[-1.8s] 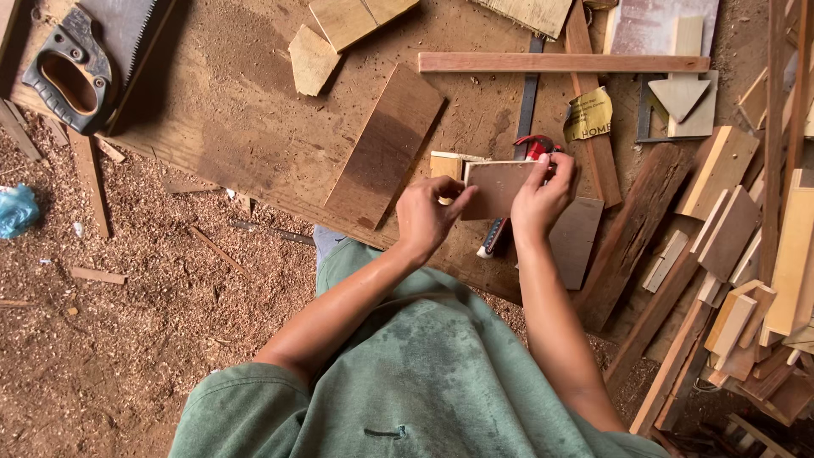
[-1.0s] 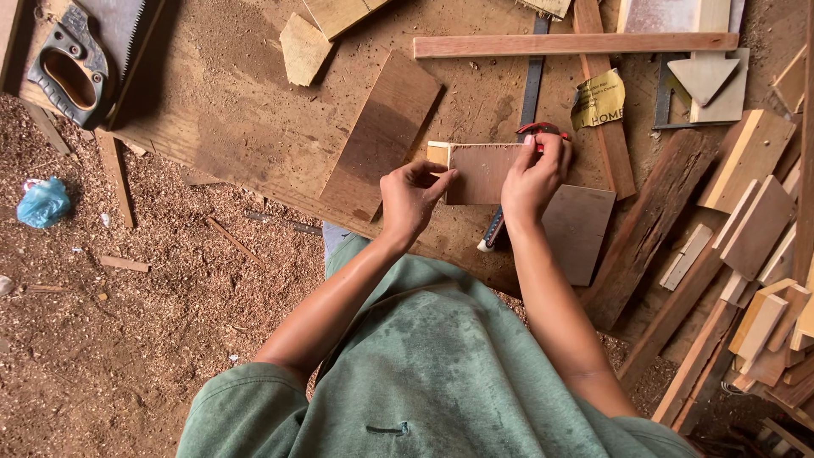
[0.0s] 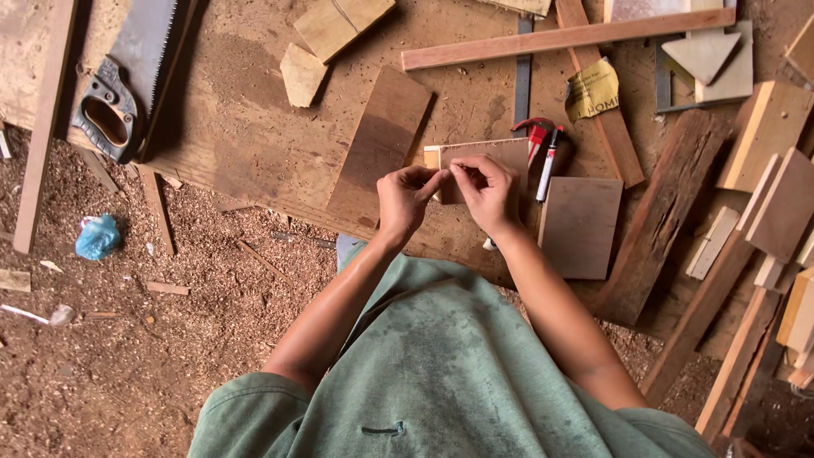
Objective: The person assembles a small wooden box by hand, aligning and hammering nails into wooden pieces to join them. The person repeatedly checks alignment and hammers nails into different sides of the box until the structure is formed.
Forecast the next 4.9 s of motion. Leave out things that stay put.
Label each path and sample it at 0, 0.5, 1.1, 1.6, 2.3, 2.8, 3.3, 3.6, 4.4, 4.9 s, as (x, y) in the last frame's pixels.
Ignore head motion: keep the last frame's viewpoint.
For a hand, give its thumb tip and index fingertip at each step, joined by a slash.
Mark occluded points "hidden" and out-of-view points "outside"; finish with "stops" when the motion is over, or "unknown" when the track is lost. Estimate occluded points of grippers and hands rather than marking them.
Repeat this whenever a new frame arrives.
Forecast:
small wooden box assembly: (481, 167) (484, 168) (484, 167) (483, 165) (486, 167) (486, 166) (484, 164) (488, 158) (487, 161) (498, 164)
left hand: (444, 173)/(439, 174) (443, 179)/(433, 173) (443, 184)/(439, 173) (443, 181)/(442, 169) (444, 179)/(443, 170) (446, 179)/(447, 169) (459, 177)/(445, 171) (459, 176)/(447, 176) (462, 183)/(457, 168) (449, 186)/(451, 171)

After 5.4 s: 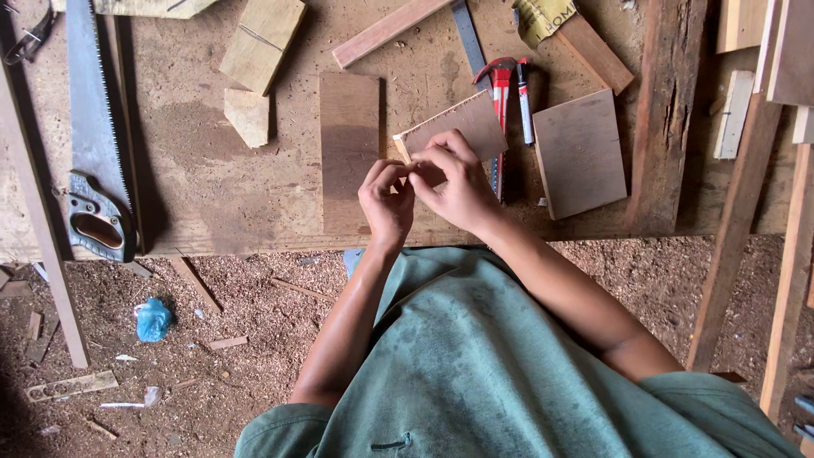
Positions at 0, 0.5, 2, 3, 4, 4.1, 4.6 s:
red claw hammer: (500, 108) (504, 113) (468, 192) stops
left hand: (414, 175)/(413, 168) (424, 167)/(419, 168) (424, 172)/(419, 171) stops
right hand: (418, 177)/(422, 162) (495, 155)/(514, 133) (464, 208)/(481, 216) (470, 209)/(487, 221) (467, 207)/(478, 219) stops

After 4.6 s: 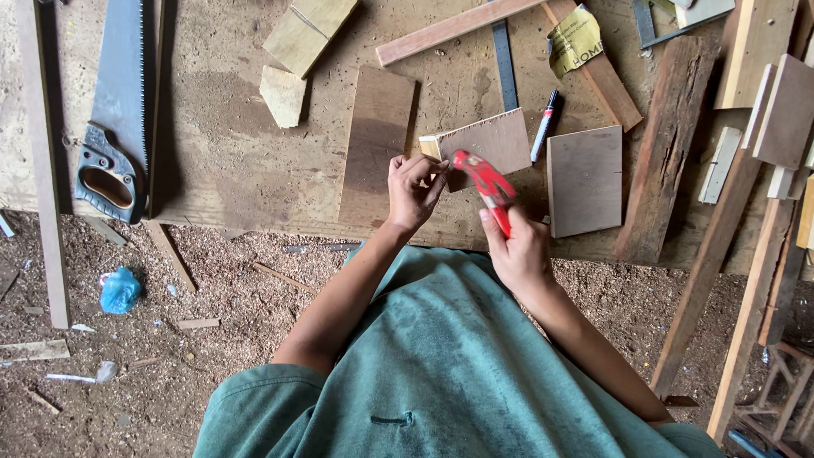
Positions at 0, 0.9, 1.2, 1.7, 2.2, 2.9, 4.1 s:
left hand: (448, 171)/(444, 172) (449, 170)/(441, 172) (448, 171)/(443, 174) (447, 170)/(441, 170) (450, 168)/(447, 145) (458, 191)/(448, 134) (458, 193)/(447, 136)

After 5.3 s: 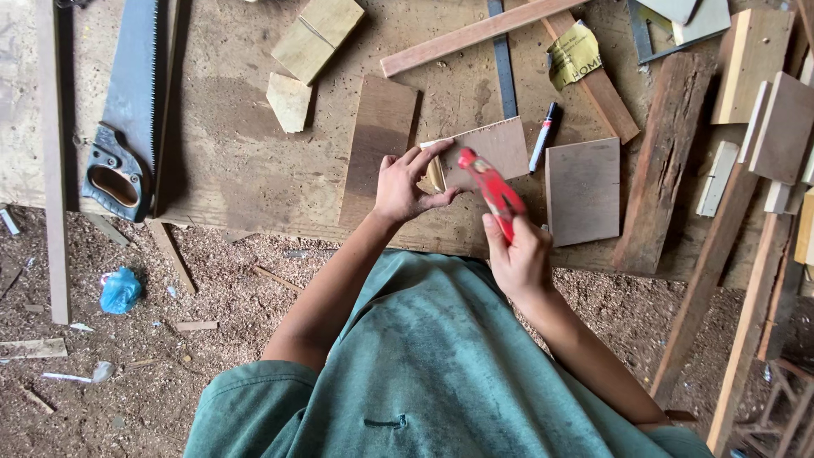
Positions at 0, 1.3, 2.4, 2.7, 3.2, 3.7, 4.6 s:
red claw hammer: (495, 195) (510, 201) (503, 199) (522, 198) (485, 194) (521, 215) (520, 223)

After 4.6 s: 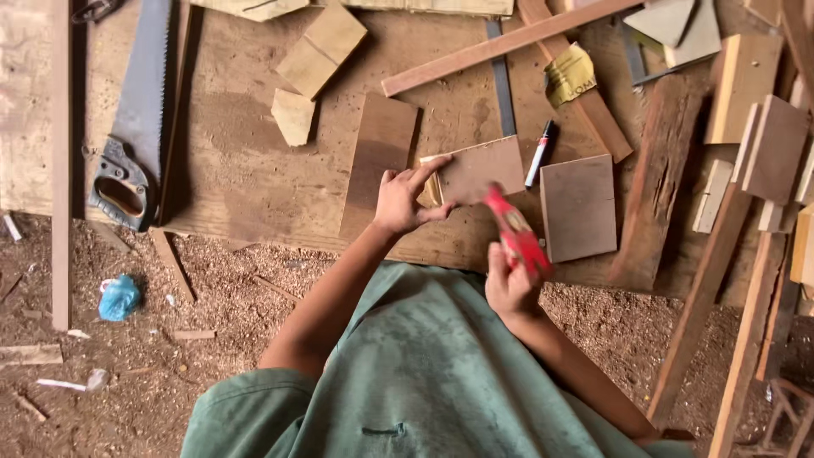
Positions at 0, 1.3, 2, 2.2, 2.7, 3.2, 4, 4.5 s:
red claw hammer: (515, 234) (493, 218) (465, 208) (518, 245) (474, 204) (473, 212) (478, 212) (457, 205)
right hand: (489, 237)/(493, 240) (473, 227)/(477, 231) (469, 223)/(478, 230) (484, 240)/(486, 239) (474, 232)/(480, 227) (467, 224)/(480, 234) (473, 228)/(477, 225) (462, 227)/(470, 229)

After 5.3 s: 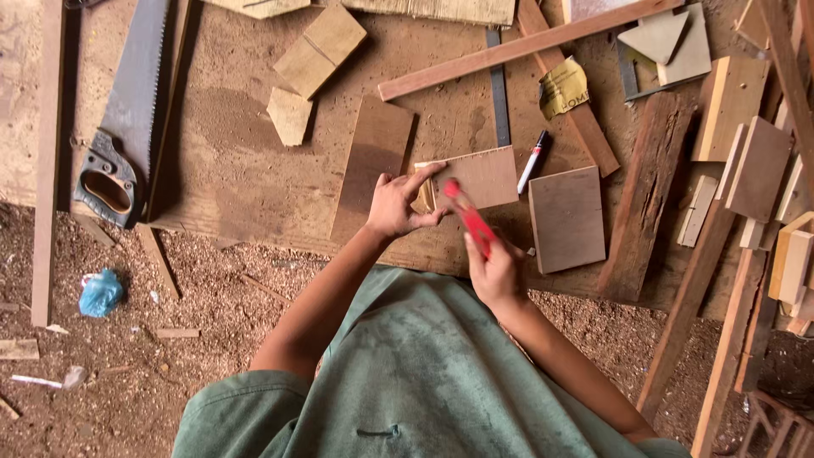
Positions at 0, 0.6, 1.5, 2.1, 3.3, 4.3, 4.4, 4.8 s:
small wooden box assembly: (469, 179) (471, 188) (450, 133) (436, 186) (453, 157) stops
red claw hammer: (473, 219) (501, 200) (569, 219) (524, 209) (488, 158) (486, 202) (480, 198) (492, 198)
left hand: (445, 214)/(440, 162) (462, 221)/(447, 156) (401, 141)/(443, 143) (409, 154)/(446, 167) (423, 161)/(424, 168) (444, 175)/(426, 182) (442, 181)/(423, 190) (433, 177)/(422, 183)
right hand: (463, 233)/(474, 241) (492, 220)/(504, 239) (542, 230)/(544, 252) (480, 240)/(504, 236) (468, 174)/(480, 177) (476, 207)/(476, 213) (472, 202)/(474, 208) (473, 203)/(482, 213)

